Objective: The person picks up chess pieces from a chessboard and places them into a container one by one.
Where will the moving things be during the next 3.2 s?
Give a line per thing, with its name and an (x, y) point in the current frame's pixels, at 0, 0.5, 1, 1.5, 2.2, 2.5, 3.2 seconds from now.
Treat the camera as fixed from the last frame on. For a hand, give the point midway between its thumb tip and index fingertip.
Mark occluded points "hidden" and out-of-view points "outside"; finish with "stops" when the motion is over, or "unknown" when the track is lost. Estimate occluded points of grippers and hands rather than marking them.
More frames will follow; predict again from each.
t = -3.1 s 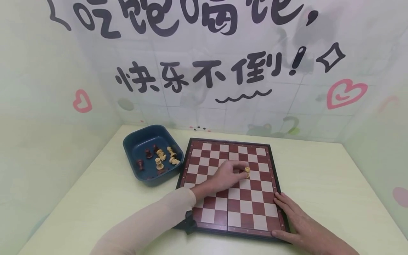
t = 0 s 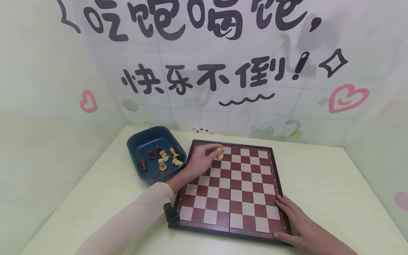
cream chess piece: (220, 153) (212, 151) (201, 150) (189, 150) (171, 150) (163, 151) (166, 153)
left hand: (216, 148) (207, 146) (196, 145) (184, 145) (165, 146) (159, 146) (157, 145)

